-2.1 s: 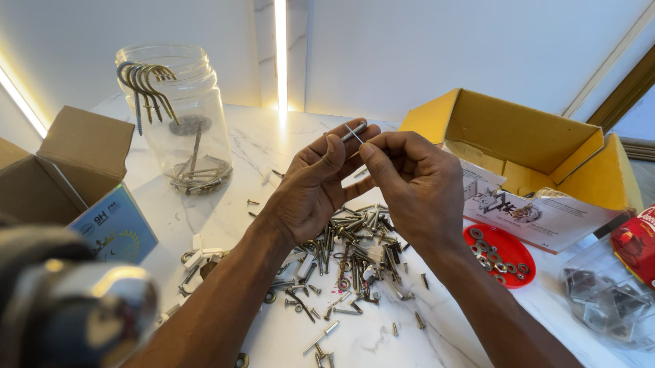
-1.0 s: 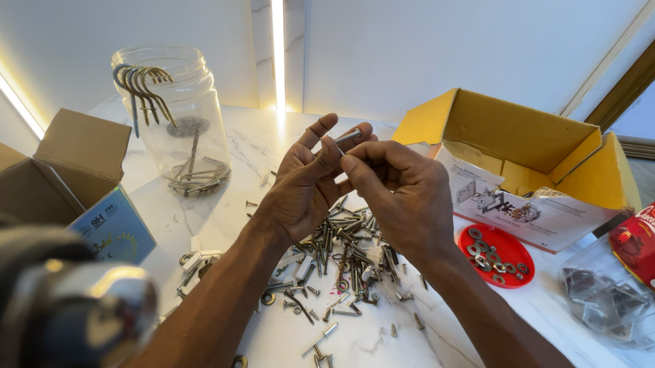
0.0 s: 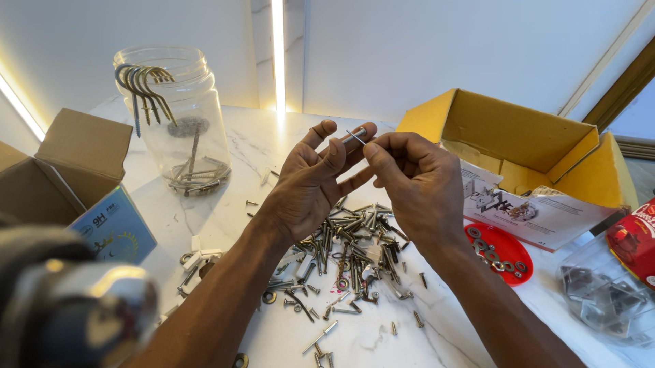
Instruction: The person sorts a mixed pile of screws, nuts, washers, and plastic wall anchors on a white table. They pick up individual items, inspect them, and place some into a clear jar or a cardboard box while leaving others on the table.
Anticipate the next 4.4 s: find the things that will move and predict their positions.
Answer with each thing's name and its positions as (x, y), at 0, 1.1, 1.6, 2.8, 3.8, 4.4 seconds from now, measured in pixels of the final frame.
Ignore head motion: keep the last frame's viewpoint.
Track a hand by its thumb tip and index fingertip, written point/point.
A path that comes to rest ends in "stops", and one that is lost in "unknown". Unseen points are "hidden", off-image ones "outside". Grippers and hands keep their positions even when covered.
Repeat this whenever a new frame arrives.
thin steel nail: (357, 138) (348, 139) (341, 141) (349, 144) (351, 145) (362, 139)
left hand: (333, 143)/(334, 125) (342, 144)/(364, 135) (337, 139)/(347, 124) (342, 141)/(373, 137) (336, 140)/(359, 129) (338, 141)/(361, 130)
right hand: (368, 147)/(367, 145) (357, 155)/(355, 153) (358, 159)/(354, 156) (359, 158)/(357, 158) (365, 159)/(363, 158) (375, 153)/(373, 153)

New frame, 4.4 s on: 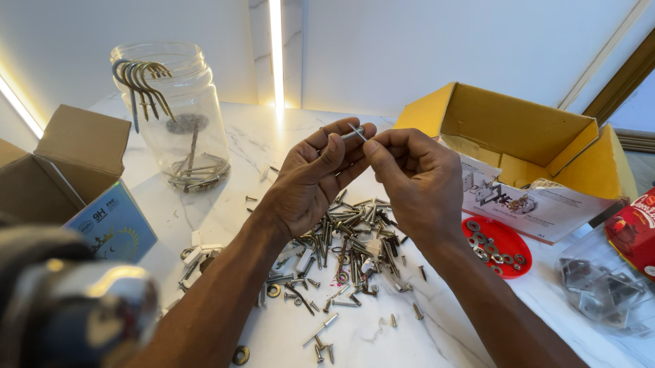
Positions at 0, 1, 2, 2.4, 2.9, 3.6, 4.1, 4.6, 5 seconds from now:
silver screw: (352, 134) (355, 138) (352, 139) (353, 141) (363, 151) (349, 148) stops
thin steel nail: (358, 133) (357, 136) (368, 145) (367, 140) (348, 149) (367, 137) (361, 145) stops
left hand: (334, 134)/(358, 124) (346, 151)/(356, 124) (349, 157)/(356, 128) (347, 156)/(355, 121) (361, 170)/(359, 133) (348, 156)/(355, 145) stops
right hand: (372, 146)/(370, 146) (372, 148)/(372, 148) (386, 146)/(383, 147) (385, 144)/(382, 144) (372, 157)/(373, 153) (386, 141)/(386, 134) (376, 146)/(377, 143) (380, 145)/(382, 143) (378, 148)/(381, 147)

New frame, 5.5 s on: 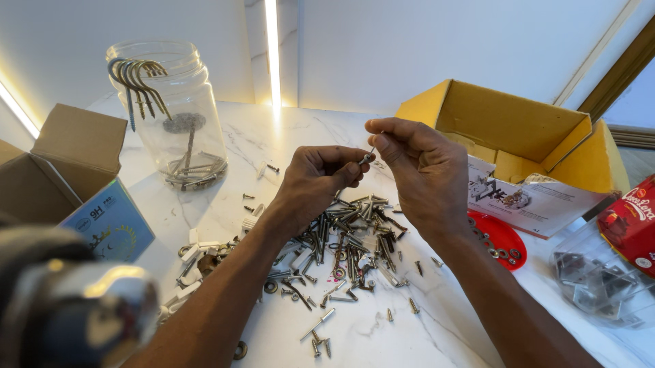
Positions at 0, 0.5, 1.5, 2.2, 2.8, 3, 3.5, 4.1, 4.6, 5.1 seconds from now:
silver screw: (366, 158) (365, 156) (372, 160) (370, 159) (370, 158) (372, 159) (361, 149) (357, 149) (361, 153) (362, 153)
left hand: (358, 166)/(367, 158) (361, 163)/(371, 155) (367, 166)/(374, 161) (364, 161)/(373, 160) (364, 159)/(373, 160) (365, 161)/(375, 164) (359, 152)/(368, 148) (354, 149)/(369, 150) (359, 154)/(371, 153) (359, 153)/(372, 153)
right hand: (375, 141)/(375, 124) (385, 136)/(407, 105) (384, 135)/(429, 109) (381, 139)/(424, 111) (386, 138)/(423, 112) (382, 140)/(429, 117) (399, 127)/(433, 125) (394, 135)/(409, 117) (390, 136)/(415, 124) (381, 138)/(415, 131)

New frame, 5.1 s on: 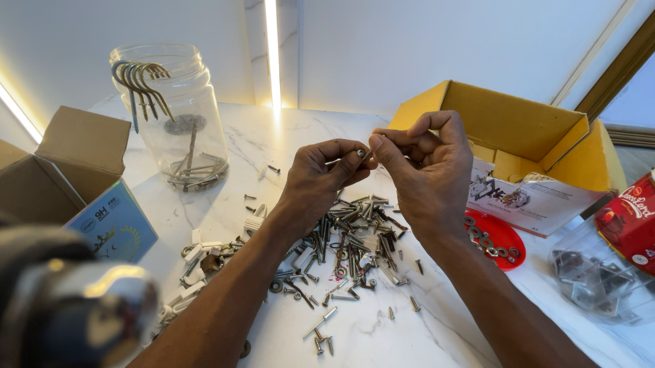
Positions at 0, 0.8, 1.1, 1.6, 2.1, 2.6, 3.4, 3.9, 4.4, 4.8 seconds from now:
silver screw: (360, 153) (365, 154) (364, 155) (364, 156) (364, 156) (339, 133) (223, 64) (126, 11) outside hidden
thin steel nail: (369, 151) (384, 133) (372, 141) (369, 149) (375, 142) (356, 160) (297, 161) (227, 163) (233, 194) (236, 194)
left hand: (358, 153)/(371, 153) (363, 155)/(373, 154) (362, 155)/(371, 154) (361, 156)/(372, 155) (363, 156)/(372, 155) (340, 137)/(347, 133) (230, 63)/(229, 68) (136, 13)/(130, 27) (85, 6)/(92, 26) (97, 20)/(85, 22)
right hand: (380, 138)/(413, 131) (389, 132)/(428, 130) (392, 128)/(442, 127) (386, 134)/(430, 128) (385, 136)/(425, 134) (369, 149)/(400, 145) (302, 149)/(318, 139) (228, 146)/(232, 138) (234, 179)/(238, 171) (238, 178)/(241, 169)

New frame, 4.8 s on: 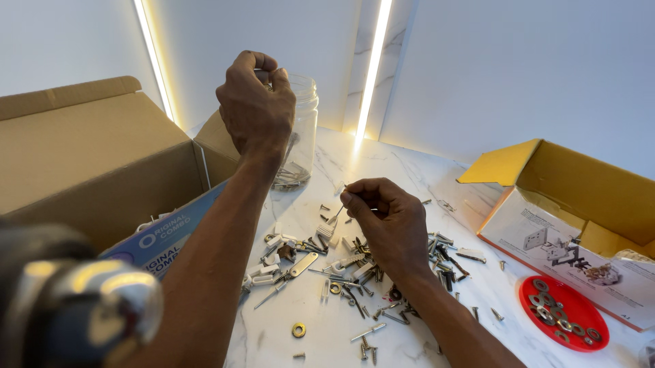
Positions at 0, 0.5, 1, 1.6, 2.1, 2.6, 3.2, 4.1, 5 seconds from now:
thin steel nail: (339, 211) (372, 189) (402, 206) (395, 212) hidden hidden hidden hidden hidden
white plastic cable clip: (372, 219) (372, 219) (372, 219) (380, 228) (376, 211) (372, 191) (383, 191) (383, 190) (390, 189)
left hand: (279, 71)/(272, 71) (322, 88)/(320, 86) (345, 176)/(353, 165) (369, 229)/(372, 218) (366, 212)/(362, 211) (371, 199)/(365, 182) (360, 190)/(361, 184) (364, 194)/(370, 183) (368, 187)/(373, 181)
right hand: (345, 198)/(347, 192) (382, 178)/(381, 173) (406, 181)/(412, 174) (394, 189)/(400, 182) (396, 190)/(394, 187) (408, 190)/(388, 183) (372, 195)/(377, 194) (377, 193)/(368, 204) (377, 192)/(374, 206)

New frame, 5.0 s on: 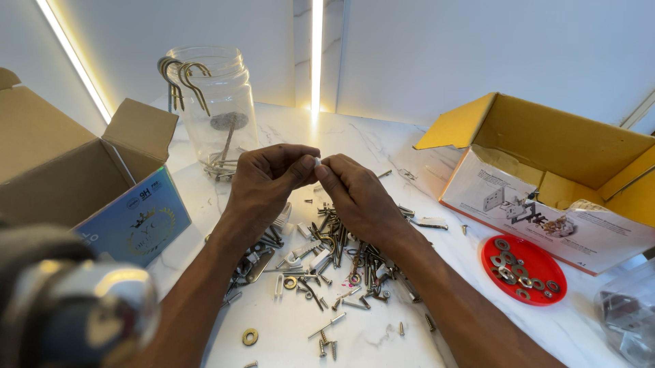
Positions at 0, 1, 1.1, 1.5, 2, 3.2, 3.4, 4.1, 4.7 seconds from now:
thin steel nail: hidden hidden hidden hidden hidden hidden hidden (295, 146) (199, 140)
white plastic cable clip: (317, 163) (318, 168) (318, 166) (320, 166) (312, 177) (320, 169) (318, 168) (296, 160) (199, 159)
left hand: (310, 161)/(316, 153) (312, 163)/(316, 154) (312, 160)/(313, 149) (312, 160)/(314, 153) (311, 158)/(317, 158) (313, 171)/(311, 141) (316, 173)/(310, 136) (284, 141)/(293, 136) (268, 151)/(274, 151)
right hand: (318, 167)/(320, 182) (303, 186)/(311, 179) (308, 185)/(323, 184) (319, 169)/(328, 177) (315, 173)/(325, 180) (322, 174)/(328, 163) (323, 175)/(326, 163) (300, 161)/(309, 161) (202, 159)/(214, 158)

